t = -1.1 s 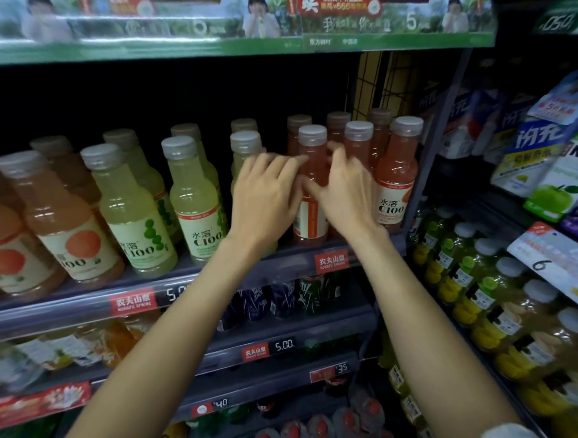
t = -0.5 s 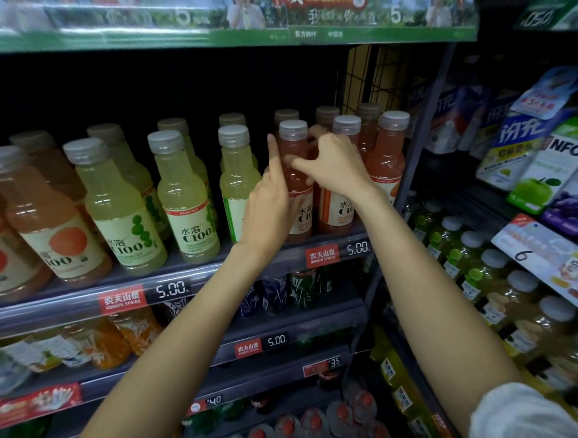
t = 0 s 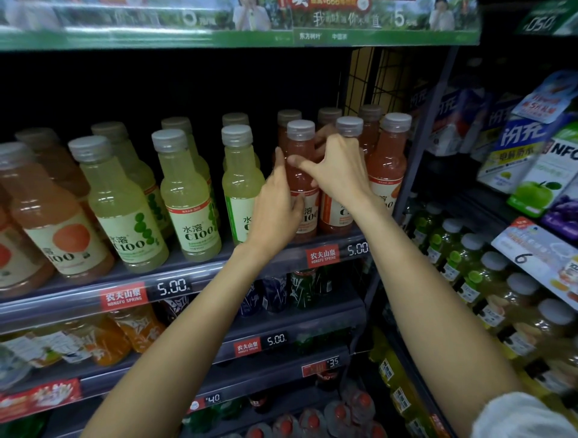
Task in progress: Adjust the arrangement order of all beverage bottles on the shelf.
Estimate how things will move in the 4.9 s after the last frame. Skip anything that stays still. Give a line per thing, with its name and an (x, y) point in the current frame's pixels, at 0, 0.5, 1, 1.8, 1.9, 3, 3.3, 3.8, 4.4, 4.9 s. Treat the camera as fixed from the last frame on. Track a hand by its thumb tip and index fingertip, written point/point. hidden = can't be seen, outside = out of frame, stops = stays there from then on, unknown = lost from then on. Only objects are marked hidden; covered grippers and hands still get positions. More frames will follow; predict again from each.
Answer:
red C100 juice bottle: (303, 183) (301, 182) (308, 181) (318, 181) (318, 181) (309, 179) stops
red C100 juice bottle: (341, 185) (341, 185) (344, 172) (351, 172) (352, 172) (335, 173) stops
red C100 juice bottle: (387, 169) (384, 167) (388, 164) (389, 163) (390, 162) (364, 167) stops
green C100 juice bottle: (122, 208) (122, 208) (122, 208) (122, 208) (122, 208) (138, 204) (133, 201) (159, 201) (178, 201) (179, 202)
green C100 juice bottle: (188, 197) (188, 197) (188, 197) (188, 197) (188, 197) (183, 197) (186, 197) (185, 196) (200, 194) (200, 194)
green C100 juice bottle: (242, 187) (242, 187) (242, 187) (242, 187) (242, 187) (242, 187) (242, 187) (242, 187) (197, 184) (234, 189)
left hand: (301, 191)/(276, 143) (284, 171)/(269, 158) (286, 158)/(280, 147) (294, 160)/(289, 149) (292, 158)/(287, 147) (134, 186)/(88, 161) (123, 186)/(101, 158) (143, 185)/(138, 171) (160, 184)/(159, 174) (163, 185)/(153, 172)
right hand: (287, 154)/(311, 142) (357, 201)/(375, 181) (343, 186)/(366, 162) (350, 182)/(374, 161) (350, 182)/(374, 161) (157, 194)/(164, 162) (157, 188)/(166, 158) (161, 189)/(163, 156) (230, 176)/(236, 160) (240, 176)/(253, 160)

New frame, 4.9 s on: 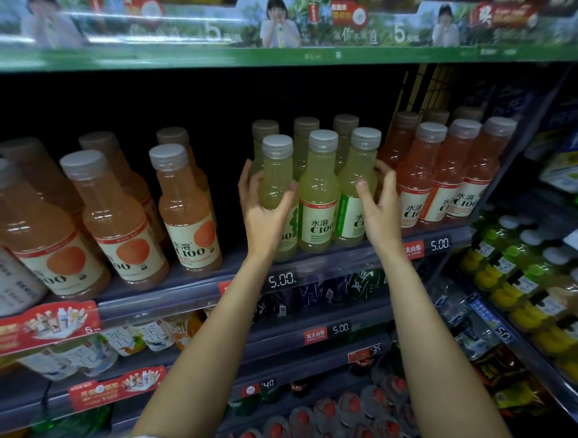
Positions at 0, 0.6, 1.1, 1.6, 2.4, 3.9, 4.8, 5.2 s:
orange C100 juice bottle: (187, 211) (187, 211) (187, 211) (193, 211) (184, 213) (170, 216) stops
orange C100 juice bottle: (38, 235) (38, 235) (38, 235) (27, 236) (71, 230) stops
peach drink bottle with white and red label: outside outside outside outside outside outside (1, 243) outside
left hand: (296, 185)/(279, 171) (271, 196)/(249, 170) (22, 225)/outside (47, 203)/(21, 173) (81, 201)/(76, 178) outside outside outside
right hand: (358, 177)/(369, 161) (333, 204)/(336, 180) (180, 221)/(187, 185) (165, 213)/(194, 174) (169, 208)/(186, 170) outside outside outside

